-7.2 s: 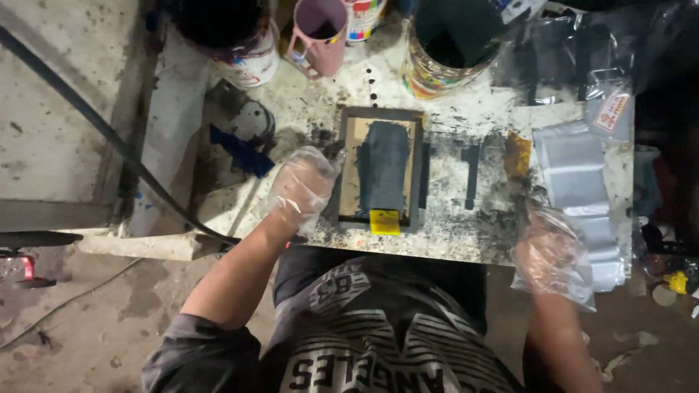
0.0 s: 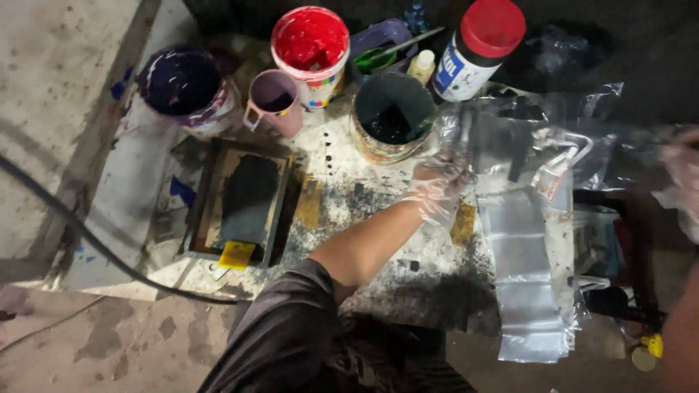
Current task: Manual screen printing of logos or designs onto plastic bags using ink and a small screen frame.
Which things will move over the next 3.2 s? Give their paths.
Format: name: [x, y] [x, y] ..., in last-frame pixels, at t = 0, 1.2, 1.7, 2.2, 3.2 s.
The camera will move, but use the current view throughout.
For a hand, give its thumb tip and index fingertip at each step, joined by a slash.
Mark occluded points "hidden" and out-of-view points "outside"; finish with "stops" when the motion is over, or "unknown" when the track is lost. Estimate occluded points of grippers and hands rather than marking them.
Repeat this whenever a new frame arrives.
clear plastic bag with black print: [557, 151] [521, 135] stops
blank clear plastic bag: [522, 273] [522, 273] [522, 273] [526, 272] [516, 258]
left hand: [456, 167]/[454, 163] [421, 173]/[454, 178] [444, 226]/[463, 224] [415, 229]/[431, 223] [495, 265]/[520, 266]
right hand: [656, 141]/[651, 151] [677, 154]/[686, 141] [593, 306]/[596, 329] [550, 291]/[544, 288] [538, 286]/[539, 289]

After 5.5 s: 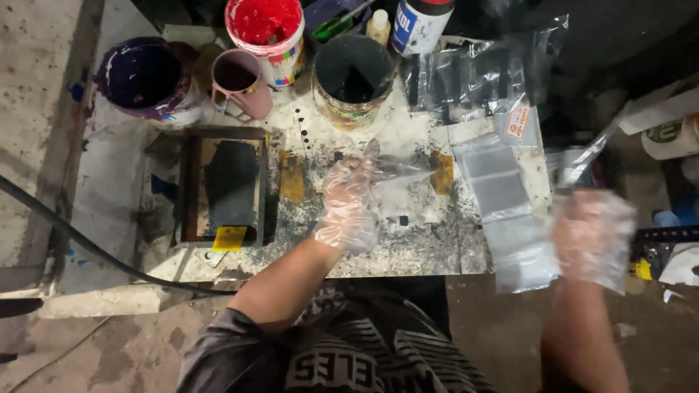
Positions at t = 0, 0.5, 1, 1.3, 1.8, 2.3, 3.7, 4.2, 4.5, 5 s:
blank clear plastic bag: [395, 183] [377, 195] [378, 197] [361, 207] [366, 209] [375, 191] [370, 190] [368, 192] [377, 179] [370, 189]
left hand: [360, 171]/[378, 172] [339, 198]/[348, 192] [338, 191]/[340, 193] [322, 212]/[320, 201] [330, 176]/[334, 167] [314, 176]/[313, 181] [276, 197]/[277, 198] [286, 206]/[286, 183] [296, 163]/[295, 146] [283, 179]/[275, 189]
right hand: [582, 205]/[610, 214] [483, 205]/[499, 190] [428, 183]/[411, 183] [466, 260]/[413, 189] [482, 247]/[425, 207] [448, 163]/[411, 171] [439, 202]/[441, 193] [445, 207]/[449, 188] [455, 173]/[466, 168] [448, 202]/[458, 195]

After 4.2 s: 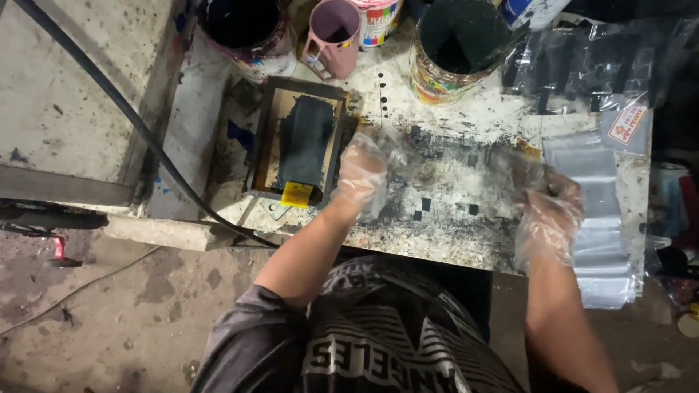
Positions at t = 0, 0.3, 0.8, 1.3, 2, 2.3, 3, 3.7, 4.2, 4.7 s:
left hand: [362, 167]/[369, 142] [377, 124]/[378, 106] [364, 138]/[358, 147] [373, 180]/[363, 184] [371, 177]/[360, 170] [360, 147]/[365, 144] [357, 137]/[349, 142] [367, 173]/[355, 157] [360, 173]/[347, 144] [366, 162]/[392, 161]
right hand: [529, 199]/[540, 178] [549, 164]/[563, 160] [522, 195]/[536, 189] [518, 200]/[533, 197] [519, 191]/[527, 198] [530, 190]/[540, 195] [532, 181]/[536, 189] [523, 189]/[533, 194] [573, 202]/[576, 203] [515, 190]/[487, 171]

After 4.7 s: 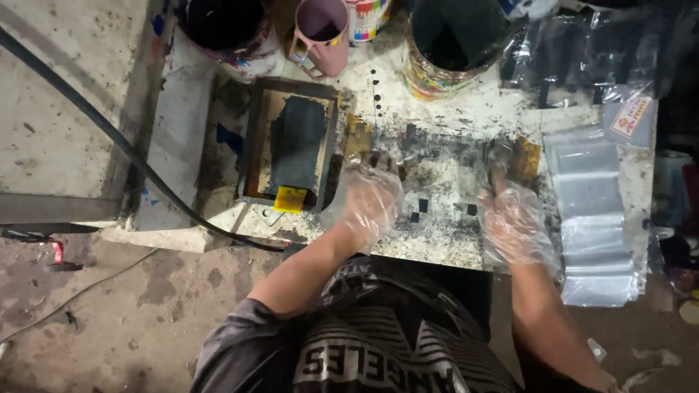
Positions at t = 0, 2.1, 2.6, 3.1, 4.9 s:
small wooden screen frame: [291, 144] [291, 144] [291, 144] [293, 144] [432, 180]
yellow squeegee: [289, 200] [289, 200] [289, 200] [289, 200] [426, 238]
blank clear plastic bag: [442, 169] [444, 173] [444, 172] [445, 170] [474, 175]
left hand: [358, 164]/[384, 162] [405, 169]/[415, 140] [350, 151]/[393, 155] [254, 144]/[234, 132] [379, 213]/[381, 187]
right hand: [513, 190]/[483, 172] [520, 180]/[498, 190] [541, 197]/[516, 172] [529, 196]/[528, 212] [539, 233]/[532, 215]

